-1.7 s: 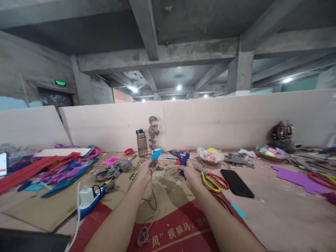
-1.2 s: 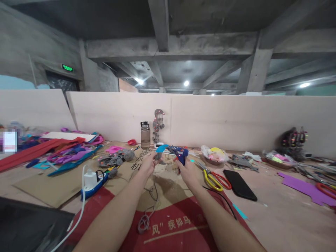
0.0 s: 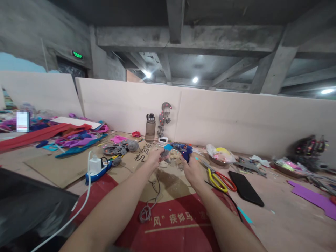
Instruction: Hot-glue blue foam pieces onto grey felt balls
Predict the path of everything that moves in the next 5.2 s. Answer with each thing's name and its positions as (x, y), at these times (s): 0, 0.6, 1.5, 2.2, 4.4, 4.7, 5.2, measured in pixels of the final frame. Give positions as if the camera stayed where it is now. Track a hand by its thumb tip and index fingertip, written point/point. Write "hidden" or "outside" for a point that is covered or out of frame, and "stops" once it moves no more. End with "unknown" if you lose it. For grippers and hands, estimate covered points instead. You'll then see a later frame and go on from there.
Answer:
blue foam crescent partly wrapped in grey yarn: (169, 146) (170, 144) (173, 144) (171, 143) (173, 142) (174, 142) (171, 140)
blue hot glue gun: (184, 150) (183, 151) (182, 152) (182, 152) (187, 161) (180, 163) hidden
right hand: (182, 156)/(183, 152) (181, 158)/(183, 154) (180, 158)/(182, 154) (181, 158)/(183, 154) (186, 164)/(190, 166) (181, 153)/(183, 156) (173, 149)/(174, 151)

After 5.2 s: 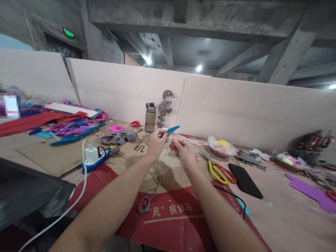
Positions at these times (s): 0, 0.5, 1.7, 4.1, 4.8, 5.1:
blue foam crescent partly wrapped in grey yarn: (172, 130) (172, 132) (180, 136) stops
left hand: (169, 133)/(167, 133) (169, 134)/(167, 134) (176, 139)/(174, 138) (174, 137)/(174, 137) (175, 140)/(172, 136) (178, 140)/(176, 138)
right hand: (174, 140)/(175, 142) (178, 142)/(181, 144) (181, 140)/(180, 144) unknown

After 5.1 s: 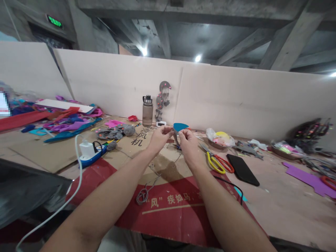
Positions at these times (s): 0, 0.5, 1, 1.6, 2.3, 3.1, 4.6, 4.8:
blue foam crescent partly wrapped in grey yarn: (179, 128) (174, 129) (173, 129) (176, 128) (173, 127) (156, 123) (158, 122) (161, 123)
blue hot glue gun: hidden hidden hidden hidden hidden (189, 150) (188, 129) (182, 132)
loose bundle of grey yarn: (143, 195) (142, 196) (143, 195) (143, 195) (143, 195) (154, 184) stops
left hand: (176, 132)/(173, 130) (178, 136)/(176, 136) (174, 134)/(172, 134) (176, 133)/(176, 132) (173, 130)/(171, 132) (156, 125)/(156, 127) (158, 124)/(158, 127) (162, 126)/(161, 128)
right hand: (180, 132)/(180, 136) (178, 134)/(176, 136) (179, 134)/(182, 131) (180, 133)/(178, 134) (178, 133)/(177, 134) (166, 148)/(168, 149) (185, 136)/(185, 132) (179, 139)/(178, 135)

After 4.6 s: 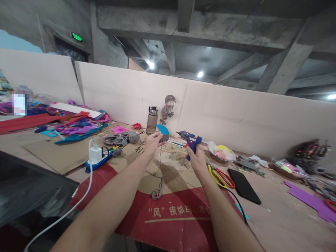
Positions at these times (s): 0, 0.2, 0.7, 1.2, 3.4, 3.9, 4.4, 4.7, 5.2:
blue foam crescent partly wrapped in grey yarn: (163, 132) (166, 134) (169, 133) (169, 134) (166, 133) (175, 136) (179, 139) stops
blue hot glue gun: (191, 141) (186, 143) (183, 144) (183, 145) hidden (183, 157) (183, 157) hidden hidden
left hand: (164, 134)/(163, 136) (167, 136)/(166, 138) (169, 137)/(169, 139) (169, 137)/(169, 139) (167, 134)/(165, 137) (172, 139)/(173, 139) (176, 142)/(177, 142) (177, 142)/(177, 143) (179, 143)/(177, 144)
right hand: (188, 147)/(188, 144) (183, 150)/(182, 146) stops

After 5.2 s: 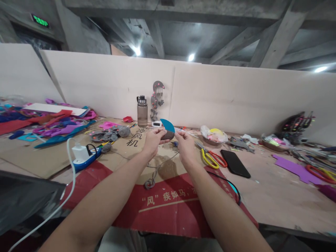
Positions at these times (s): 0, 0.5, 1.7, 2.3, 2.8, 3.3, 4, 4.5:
blue foam crescent partly wrapped in grey yarn: (167, 129) (168, 129) (170, 129) (170, 131) (174, 131) stops
left hand: (168, 131)/(166, 132) (168, 131)/(166, 132) (168, 132)/(169, 131) (168, 133)/(168, 133) (177, 143)/(173, 135) (173, 136)/(169, 134) (172, 134)/(171, 134) (171, 132)/(169, 133)

